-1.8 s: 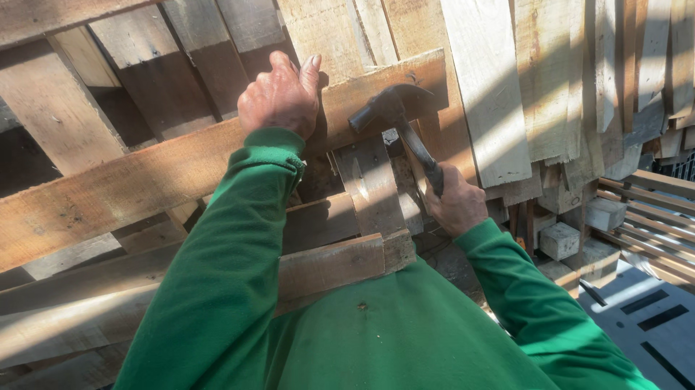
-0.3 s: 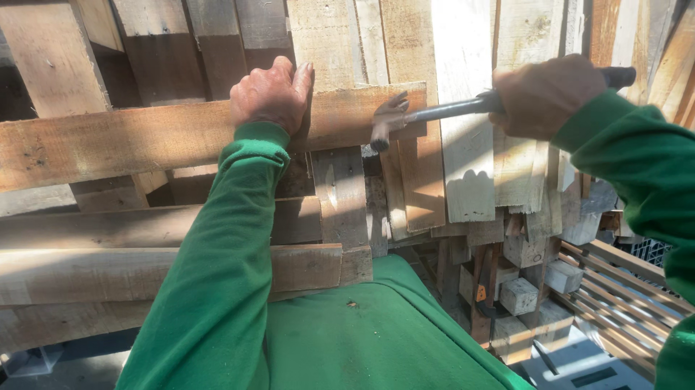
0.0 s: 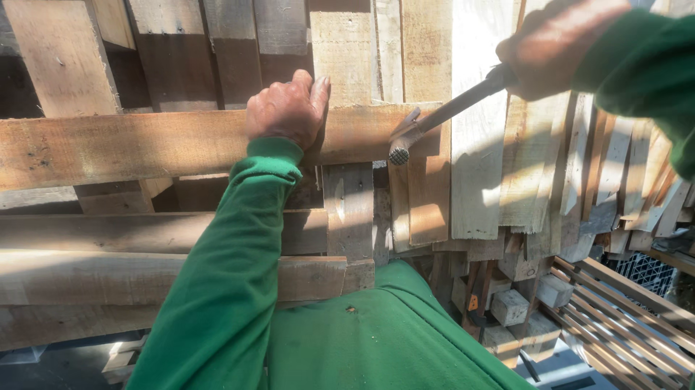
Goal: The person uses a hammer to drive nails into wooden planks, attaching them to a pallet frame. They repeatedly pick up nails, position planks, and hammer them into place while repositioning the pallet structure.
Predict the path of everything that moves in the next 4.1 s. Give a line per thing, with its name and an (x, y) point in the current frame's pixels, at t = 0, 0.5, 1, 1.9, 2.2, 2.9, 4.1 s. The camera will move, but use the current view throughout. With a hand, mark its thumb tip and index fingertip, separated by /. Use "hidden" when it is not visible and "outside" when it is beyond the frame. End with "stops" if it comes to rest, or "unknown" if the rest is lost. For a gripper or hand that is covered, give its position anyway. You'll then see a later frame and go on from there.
claw hammer with black grip: (465, 100) (459, 91) (471, 129) (471, 106) (491, 119) (466, 65) (443, 154)
long orange-brown wooden plank: (195, 142) (201, 147) (213, 143) (212, 149) (214, 146) (217, 144) (190, 148)
right hand: (511, 77)/(530, 69) (516, 67)/(538, 52) (504, 134)/(527, 133) (521, 82)/(535, 69) (535, 96)/(543, 87) (501, 30)/(492, 17) (446, 208)/(465, 196)

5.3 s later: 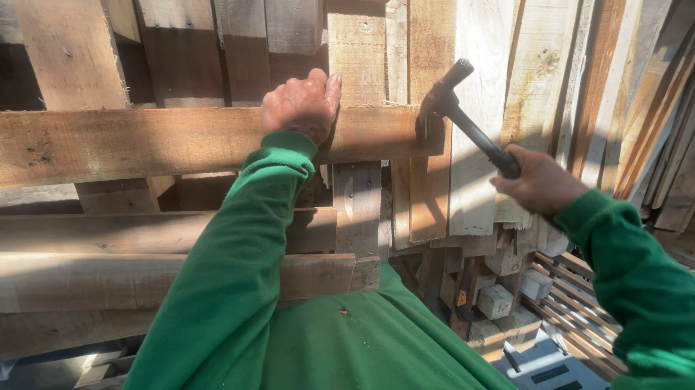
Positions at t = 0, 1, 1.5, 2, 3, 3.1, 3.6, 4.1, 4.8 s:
claw hammer with black grip: (471, 130) (473, 130) (470, 130) (456, 161) (470, 102) (469, 79) (445, 58) (479, 84) (493, 223)
long orange-brown wooden plank: (206, 140) (205, 136) (203, 146) (207, 142) (196, 133) (199, 131) (200, 128) (189, 130) (180, 128)
left hand: (338, 76)/(320, 92) (333, 71)/(313, 90) (328, 76)/(308, 97) (331, 72)/(308, 90) (330, 61)/(308, 81) (331, 62)/(312, 83) (337, 61)/(318, 85) (334, 64)/(311, 82) (327, 63)/(304, 70)
right hand: (492, 184)/(496, 172) (518, 138)/(526, 127) (529, 152)/(524, 136) (492, 176)/(508, 175) (520, 83)/(539, 71) (522, 52)/(537, 29) (470, 13)/(483, 1) (526, 70)/(544, 71) (465, 262)/(431, 241)

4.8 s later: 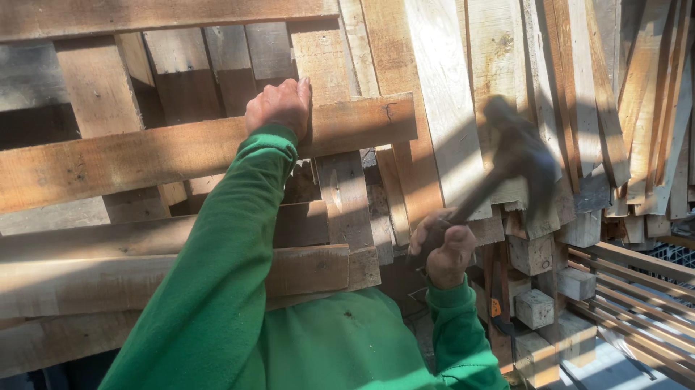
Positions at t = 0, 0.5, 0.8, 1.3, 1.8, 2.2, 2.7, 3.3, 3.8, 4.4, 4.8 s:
claw hammer with black grip: (481, 193) (562, 224) (419, 180) (456, 173) (447, 176) (424, 171) (397, 195) (377, 224) (376, 230) (392, 231) (386, 221)
long orange-brown wooden plank: (195, 148) (190, 149) (189, 147) (193, 147) (192, 139) (187, 145) (173, 149) (150, 150) (148, 151) (149, 149) (136, 148)
left hand: (307, 80)/(293, 92) (306, 82)/(292, 98) (307, 81)/(293, 98) (338, 135)/(301, 125) (334, 116)/(300, 119) (331, 160)/(290, 130) (322, 154)/(291, 132) (293, 146)/(296, 135) (295, 152)/(294, 146) (295, 148)/(293, 143) (299, 139)/(291, 138)
right hand: (458, 234)/(427, 224) (508, 244)/(463, 215) (415, 208)/(397, 217) (434, 216)/(436, 207) (423, 207)/(436, 194) (403, 196)/(415, 185) (375, 219)/(385, 210) (358, 235)/(362, 232) (360, 238)/(364, 241) (376, 240)/(382, 244) (372, 223)/(378, 226)

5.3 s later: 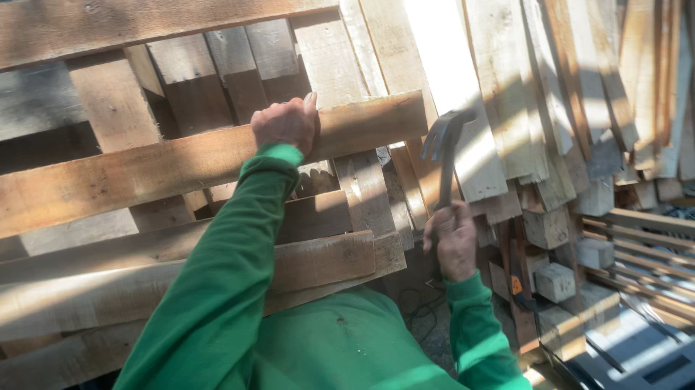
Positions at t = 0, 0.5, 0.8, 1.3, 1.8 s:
claw hammer with black grip: (446, 182) (443, 170) (441, 165) (439, 159) (454, 151)
left hand: (315, 101)/(299, 122) (302, 102)/(289, 125) stops
right hand: (442, 210)/(440, 205) (445, 189)/(429, 200) (448, 181)/(422, 195) (452, 171)/(428, 186) (445, 189)/(436, 175)

